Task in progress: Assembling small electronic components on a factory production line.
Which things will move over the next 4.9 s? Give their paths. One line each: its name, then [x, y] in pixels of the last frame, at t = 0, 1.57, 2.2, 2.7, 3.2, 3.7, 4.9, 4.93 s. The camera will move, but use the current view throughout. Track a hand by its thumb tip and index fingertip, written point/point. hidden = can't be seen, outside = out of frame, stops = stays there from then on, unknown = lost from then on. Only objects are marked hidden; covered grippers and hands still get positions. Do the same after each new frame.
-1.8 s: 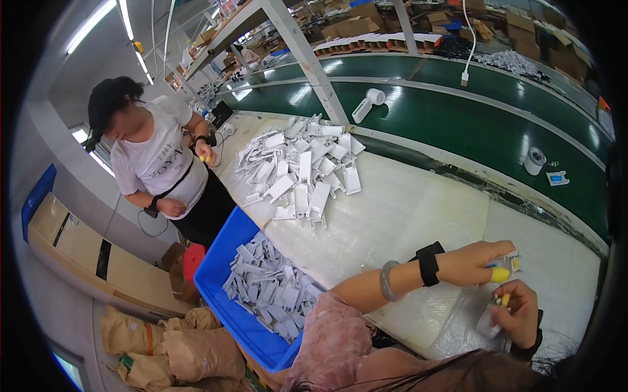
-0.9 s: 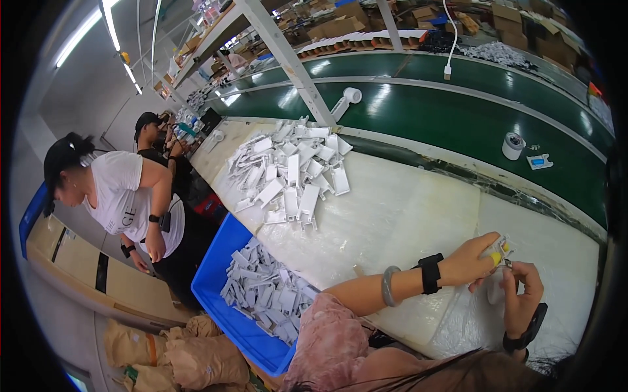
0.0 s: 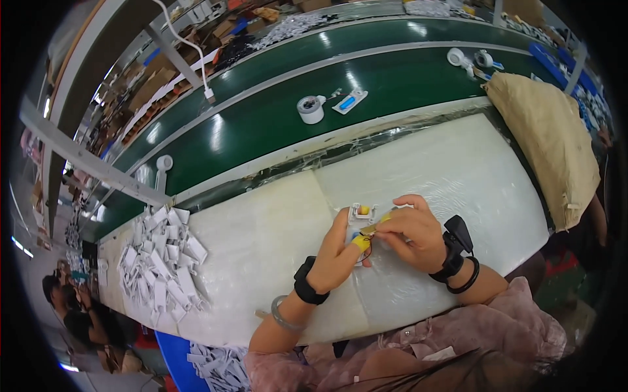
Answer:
white mini fan assembly with blue battery: [368, 233] [377, 227] [380, 226] [331, 267] [320, 172] [307, 92] stops
white mini fan assembly with blue battery: [327, 106] [327, 106] [327, 106] [327, 106] [327, 106] [259, 130] [366, 223] [369, 222]
left hand: [362, 241]/[366, 211] [372, 241]/[374, 212] [363, 230]/[372, 225] [328, 203]/[349, 204] [327, 198]/[330, 185] [334, 208]/[336, 191] [349, 218]/[355, 208] [349, 219]/[354, 209]
right hand: [384, 233]/[383, 229] [385, 238]/[385, 230] [382, 238]/[383, 229] [372, 243]/[371, 194] [364, 151]/[372, 124] [291, 123]/[286, 110] [370, 215]/[367, 212] [370, 219]/[368, 213]

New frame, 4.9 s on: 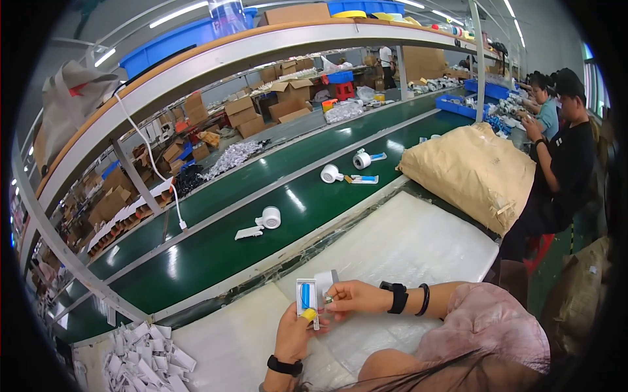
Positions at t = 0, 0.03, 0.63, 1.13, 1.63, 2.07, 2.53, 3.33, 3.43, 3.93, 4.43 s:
white mini fan assembly with blue battery: [314, 292] [314, 293] [314, 301] [321, 310] [326, 326] [320, 319] [325, 310] [330, 313] stops
left hand: [312, 309]/[315, 301] [312, 310]/[314, 302] [317, 316]/[313, 307] [310, 313]/[302, 302] [334, 327]/[336, 313] [301, 307]/[310, 298] [326, 319]/[320, 301] [332, 327]/[325, 302] [333, 328]/[326, 302] [338, 324]/[328, 303] [333, 316]/[327, 299]
right hand: [328, 303]/[326, 302] [330, 305]/[327, 303] [333, 318]/[327, 308] [338, 303]/[339, 297] [337, 310]/[337, 305] [340, 302]/[338, 298] [342, 306]/[337, 301] [343, 313]/[339, 306] stops

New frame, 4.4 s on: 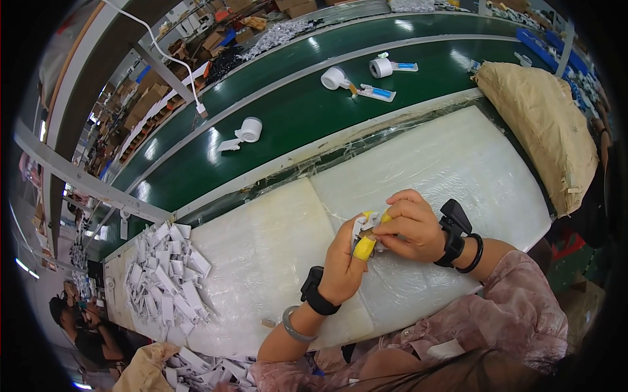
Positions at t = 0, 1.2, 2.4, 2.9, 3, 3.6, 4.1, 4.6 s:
white mini fan assembly with blue battery: [367, 234] [334, 158] [261, 125] stops
white mini fan assembly with blue battery: [348, 84] [348, 84] [343, 149] [356, 217] [363, 237] [383, 231] [383, 226] [381, 233]
left hand: [367, 239]/[365, 214] [313, 206]/[321, 195] [344, 217]/[349, 204] [358, 231]/[362, 222] [373, 248]/[376, 242] [367, 235]/[368, 222] [368, 231]/[373, 218] [372, 225]/[376, 228]
right hand: [380, 237]/[380, 232] [339, 176]/[345, 150] [367, 179]/[372, 161] [380, 228]/[375, 215] [380, 233]/[371, 224] [402, 259]/[400, 248] [409, 243]/[409, 234] [409, 219]/[408, 218]

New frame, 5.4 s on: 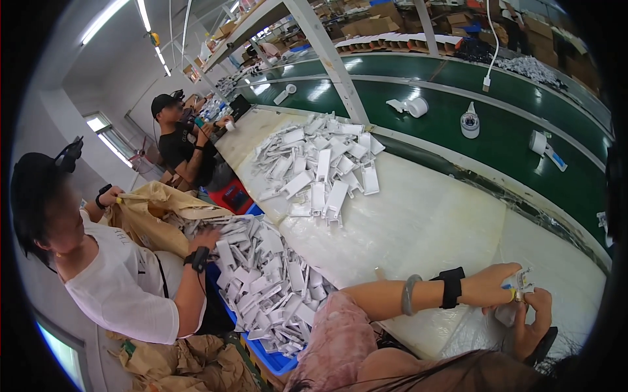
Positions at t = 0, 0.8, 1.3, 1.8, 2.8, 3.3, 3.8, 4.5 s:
left hand: [509, 294]/[518, 277] [513, 288]/[513, 286] stops

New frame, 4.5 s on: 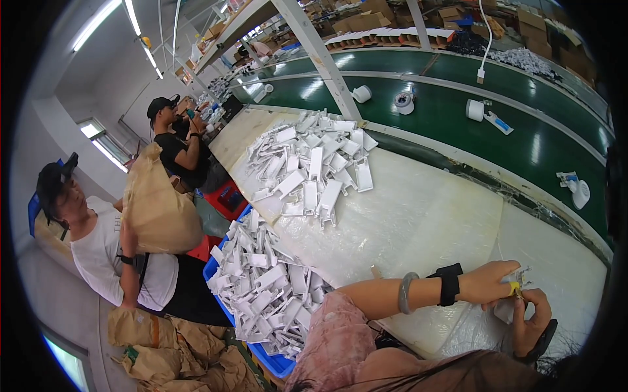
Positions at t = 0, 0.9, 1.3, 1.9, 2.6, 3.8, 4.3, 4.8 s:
white mini fan assembly with blue battery: [511, 291] [511, 290] [514, 293] [536, 278] [543, 285] [542, 286] [540, 285] [516, 274]
left hand: [509, 288]/[512, 284] [509, 288]/[514, 284] [513, 289]/[518, 284] [500, 289]/[513, 275] [499, 297]/[519, 285] [504, 296]/[518, 277] [506, 291]/[517, 284] [508, 255]/[513, 255]
right hand: [520, 302]/[525, 295] [520, 302]/[524, 296] [521, 304]/[524, 298] [513, 302]/[520, 295] [515, 301]/[522, 295] [512, 302]/[520, 297] [509, 304]/[516, 297] [497, 303]/[519, 267]

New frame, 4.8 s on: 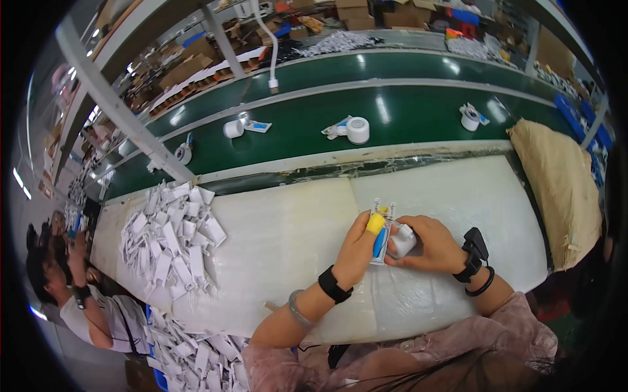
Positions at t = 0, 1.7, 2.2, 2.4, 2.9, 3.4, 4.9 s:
white mini fan assembly with blue battery: [390, 237] [371, 110] stops
white mini fan assembly with blue battery: [243, 127] [243, 127] [247, 124] [282, 128] [383, 237] [366, 227] [358, 217]
left hand: [378, 221]/[386, 217] [254, 141]/[245, 136] [263, 137]/[262, 128] [271, 157]/[272, 140] [355, 279]/[346, 265] [349, 259]/[332, 236] [346, 226]/[346, 207]
right hand: [402, 260]/[400, 222] [381, 203]/[378, 197] [379, 202]/[376, 195] [378, 201]/[375, 195] [370, 221]/[349, 211] [367, 235]/[359, 235] [371, 214]/[370, 209]

